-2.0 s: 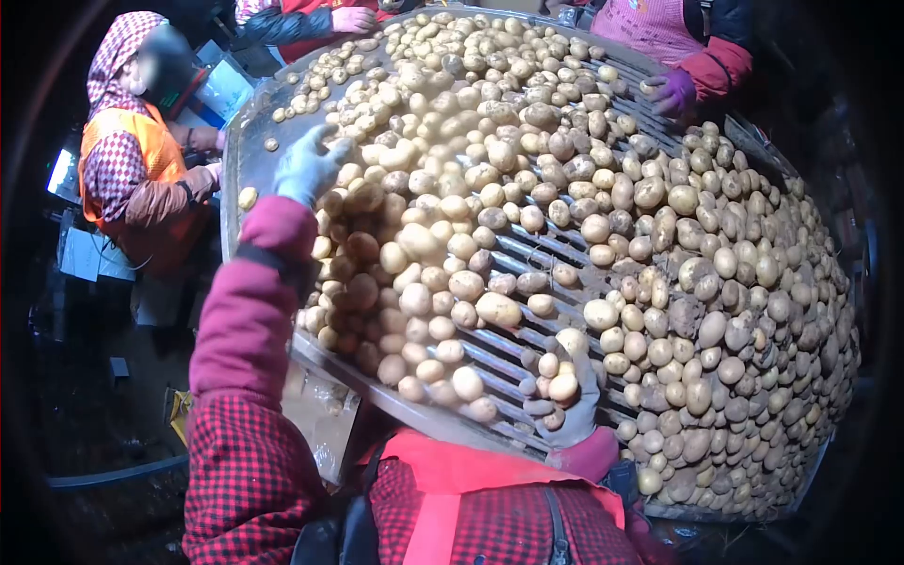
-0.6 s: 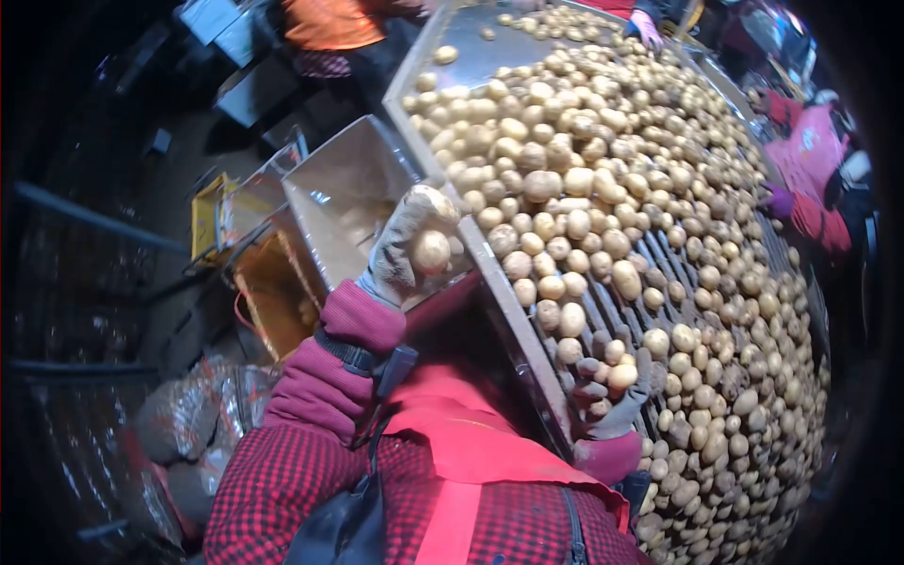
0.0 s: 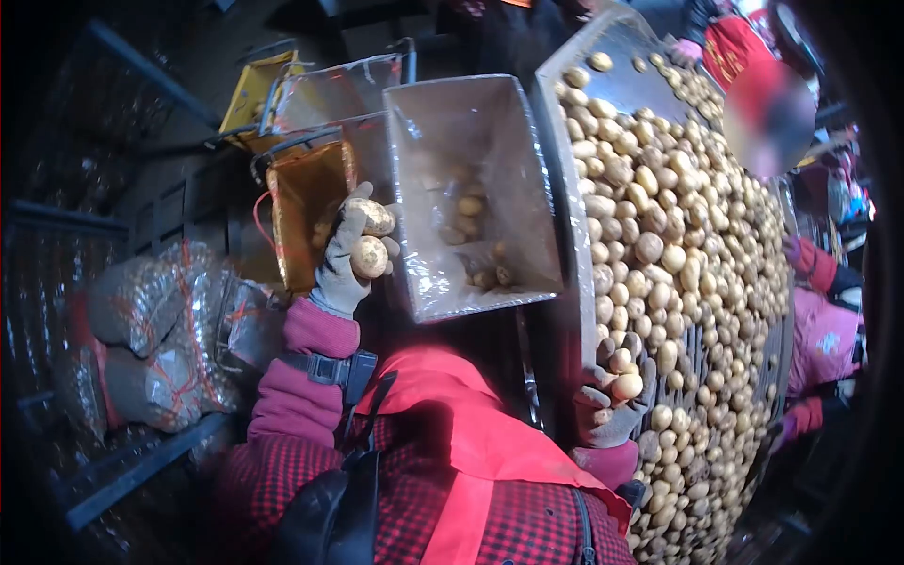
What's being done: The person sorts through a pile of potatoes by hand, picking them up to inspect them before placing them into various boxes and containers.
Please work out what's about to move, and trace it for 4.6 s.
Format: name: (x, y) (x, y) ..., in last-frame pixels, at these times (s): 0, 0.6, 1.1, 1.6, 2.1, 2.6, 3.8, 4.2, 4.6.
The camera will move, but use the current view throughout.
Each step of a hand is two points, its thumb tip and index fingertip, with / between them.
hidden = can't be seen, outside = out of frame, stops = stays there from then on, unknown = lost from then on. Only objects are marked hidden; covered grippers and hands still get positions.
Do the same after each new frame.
handful of small potatoes: (620, 377) (616, 350) (661, 376) (659, 387) (665, 416) (646, 409) (386, 102) hidden hidden
pair of blemished potatoes: (370, 237) (405, 222) hidden hidden hidden hidden hidden hidden hidden
small pale potato: hidden hidden hidden hidden (592, 278) (473, 270) (308, 257) (382, 211) hidden
left hand: (344, 209)/(366, 190) (392, 190)/(408, 171) (654, 352)/(678, 314) (674, 325)/(678, 305) (599, 273)/(598, 251) (466, 258)/(476, 245) (304, 256)/(302, 232) (384, 219)/(382, 189) (619, 424)/(660, 419)
right hand: (649, 363)/(630, 331) (649, 329)/(620, 304) (689, 364)/(674, 337) (688, 381)/(679, 349) (685, 416)/(683, 392) (668, 411)/(666, 385) (408, 72)/(380, 86) (489, 195)/(459, 199) (641, 431)/(666, 416)

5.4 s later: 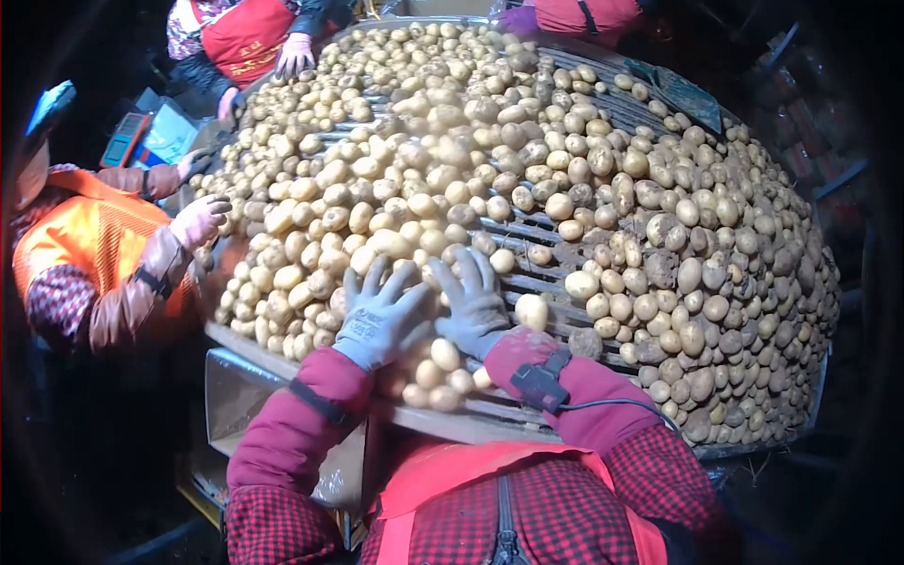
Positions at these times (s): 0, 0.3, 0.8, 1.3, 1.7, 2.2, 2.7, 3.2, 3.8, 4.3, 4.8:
left hand: (421, 329)/(427, 287) (392, 263)/(401, 231) (362, 206)/(365, 171) (363, 206)/(364, 169) (359, 211)/(362, 171) (360, 207)/(361, 170) (363, 207)/(361, 170) (463, 287)/(475, 246) (424, 165)/(439, 131) (426, 218)/(431, 186) (424, 282)/(428, 255)
right hand: (441, 321)/(437, 263) (411, 270)/(404, 212) (518, 140)/(524, 119) (553, 141)/(549, 131) (452, 210)/(467, 180) (556, 345)/(572, 304) (689, 353)/(718, 331) (523, 328)/(539, 289) (508, 324)/(508, 295) (509, 323)/(508, 292) (521, 316)/(522, 287)

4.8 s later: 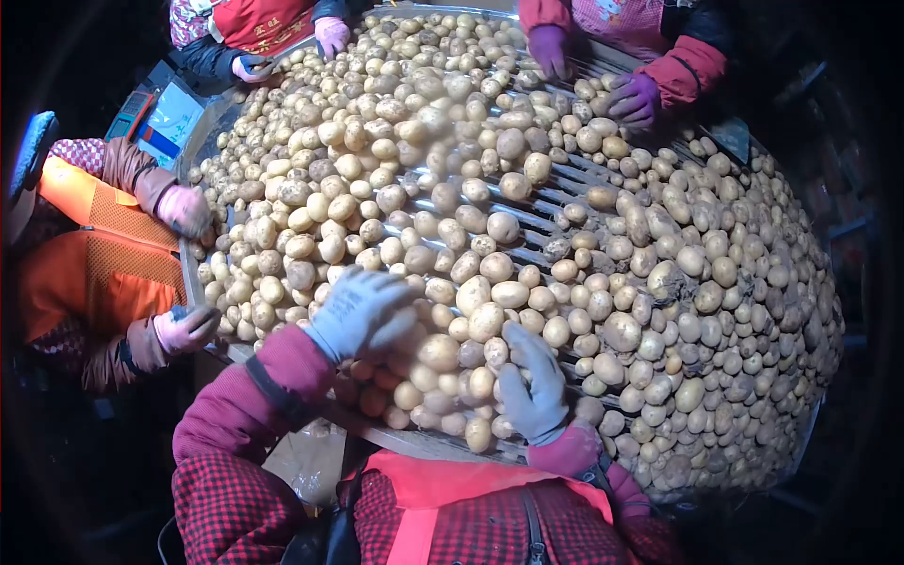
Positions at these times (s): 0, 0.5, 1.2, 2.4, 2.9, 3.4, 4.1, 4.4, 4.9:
handful of small potatoes: hidden hidden (545, 359) (548, 369) (572, 364) (580, 376) (576, 381) (570, 380) (580, 402)
left hand: (408, 312)/(415, 282) (413, 185)/(412, 170) (452, 360)/(453, 314) (438, 267)/(448, 251) (545, 384)/(569, 337) (454, 305)/(474, 280) (378, 274)/(382, 262) (388, 272)/(390, 254) (510, 445)/(540, 414)
right hand: (505, 363)/(509, 333) (554, 335)/(540, 307) (572, 324)/(533, 314) (587, 332)/(546, 317) (601, 347)/(557, 325) (611, 354)/(583, 330) (606, 356)/(572, 336) (607, 355)/(566, 337) (611, 377)/(578, 354)

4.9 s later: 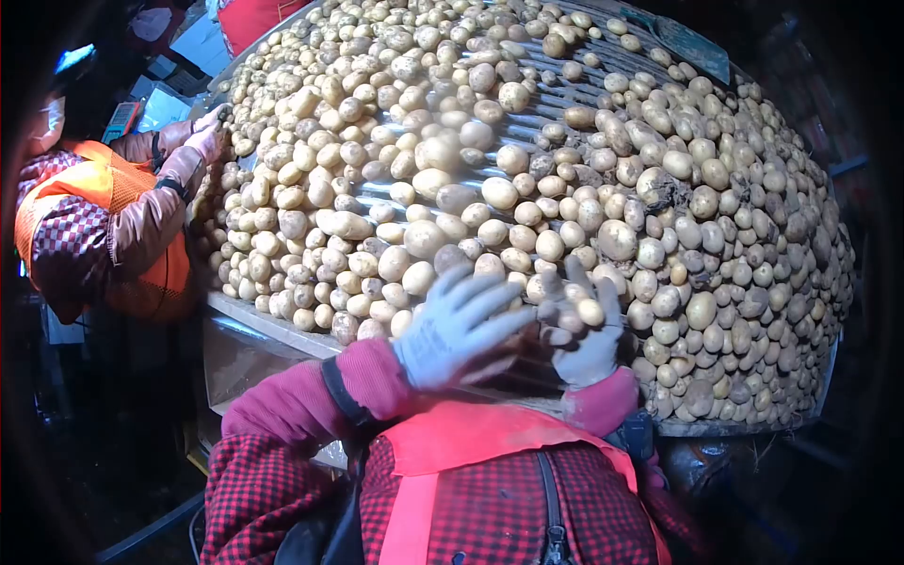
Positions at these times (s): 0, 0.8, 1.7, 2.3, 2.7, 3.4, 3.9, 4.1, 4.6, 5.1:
handful of small potatoes: (581, 309) (618, 324) (616, 305) (610, 305) (619, 311) (613, 310) (601, 312) (606, 319) (588, 329) (380, 395)
left hand: (508, 354)/(533, 310) (414, 257)/(424, 217) (576, 197)/(592, 176) (554, 168)/(568, 152) (532, 213)/(540, 189) (526, 229)/(522, 215) (588, 287)/(613, 242) (597, 323)/(616, 276) (441, 348)/(429, 313) (381, 411)/(358, 401)
right hand: (609, 279)/(571, 258) (655, 300)/(618, 270) (646, 283)/(610, 264) (645, 278)/(602, 257) (651, 289)/(615, 266) (648, 280)/(608, 255) (639, 280)/(587, 263) (635, 288)/(590, 272) (623, 291)/(586, 271) (365, 367)/(346, 351)

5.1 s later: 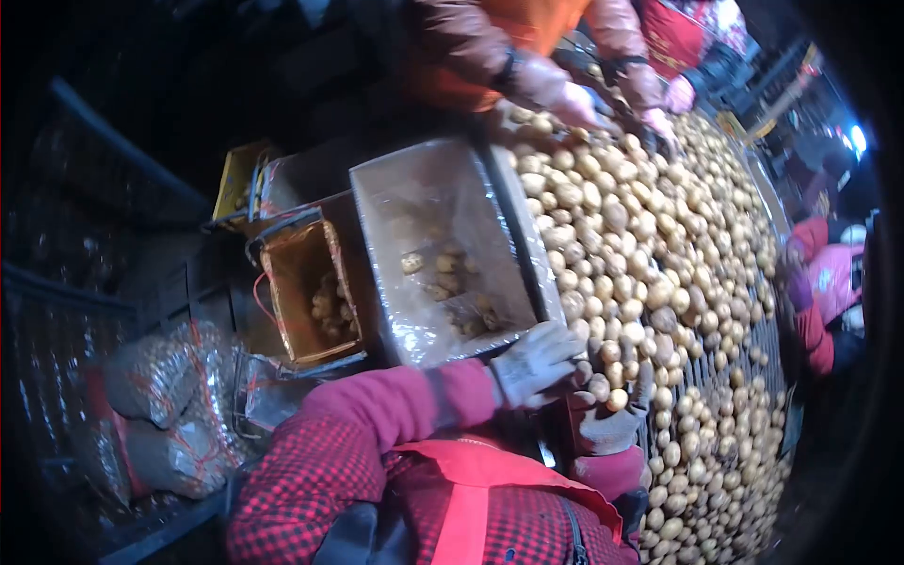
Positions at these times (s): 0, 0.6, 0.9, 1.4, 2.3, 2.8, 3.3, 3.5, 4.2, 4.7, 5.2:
handful of small potatoes: (609, 388) (308, 164) hidden hidden hidden hidden hidden hidden hidden hidden hidden
round tan potato: hidden hidden hidden hidden (618, 342) (602, 276) (596, 281) (596, 279) (609, 271) (609, 276) (631, 309)
large blemished potato: hidden hidden hidden hidden hidden hidden hidden hidden (716, 244) (700, 273) (671, 289)
left hand: (559, 389)/(571, 369) (353, 348)/(351, 324) (406, 315)/(411, 289) (630, 341)/(658, 320) (635, 322)/(636, 323) (609, 272)/(600, 259) (594, 299)/(601, 257) (594, 294)/(601, 258) (606, 290)/(620, 265) (615, 284)/(614, 265) (643, 292)/(647, 323)
right hand: (644, 370)/(623, 342) (350, 151)/(354, 159) (477, 240)/(471, 235) (655, 453)/(645, 432) (674, 418)/(663, 395) (657, 349)/(689, 325) (673, 260)/(693, 243) (664, 229)/(678, 216) (712, 237)/(716, 231) (709, 271)/(700, 255) (649, 309)/(650, 280)

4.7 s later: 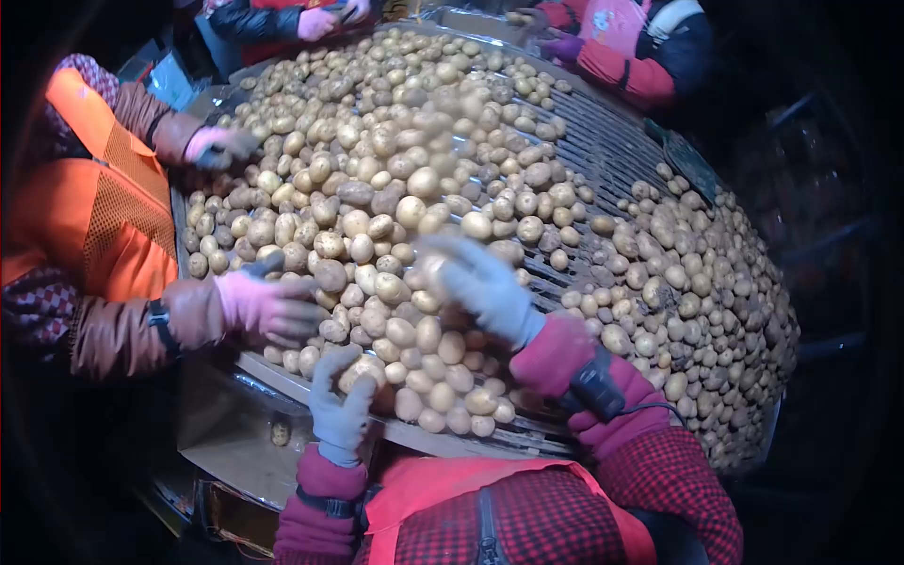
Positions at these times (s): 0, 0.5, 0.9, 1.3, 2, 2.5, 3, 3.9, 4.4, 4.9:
round tan potato: (363, 376) (408, 388) (438, 387) (415, 388) (417, 390) (396, 430) (313, 554) hidden hidden hidden
large blemished potato: (438, 274) (425, 326) (415, 366) (405, 353) (402, 351) (377, 388) (284, 545) hidden hidden hidden
smooth yellow potato: hidden (491, 228) (411, 210) (428, 195) (481, 249) hidden hidden hidden hidden hidden
left hand: (373, 381)/(359, 354) (397, 376)/(443, 360) (382, 360)/(442, 353) (396, 354)/(434, 332) (381, 352)/(416, 332) (369, 400)/(382, 367) (281, 553)/(274, 537) (362, 409)/(348, 384) (413, 363)/(418, 338) (384, 328)/(396, 309)
right hand: (444, 267)/(424, 245) (415, 393)/(392, 357) (408, 227)/(408, 194) (427, 198)/(425, 183) (524, 275)/(525, 235) (502, 377)/(501, 338) (475, 349)/(465, 314) (527, 430)/(533, 387) (493, 417)/(499, 365) (440, 389)/(429, 358)

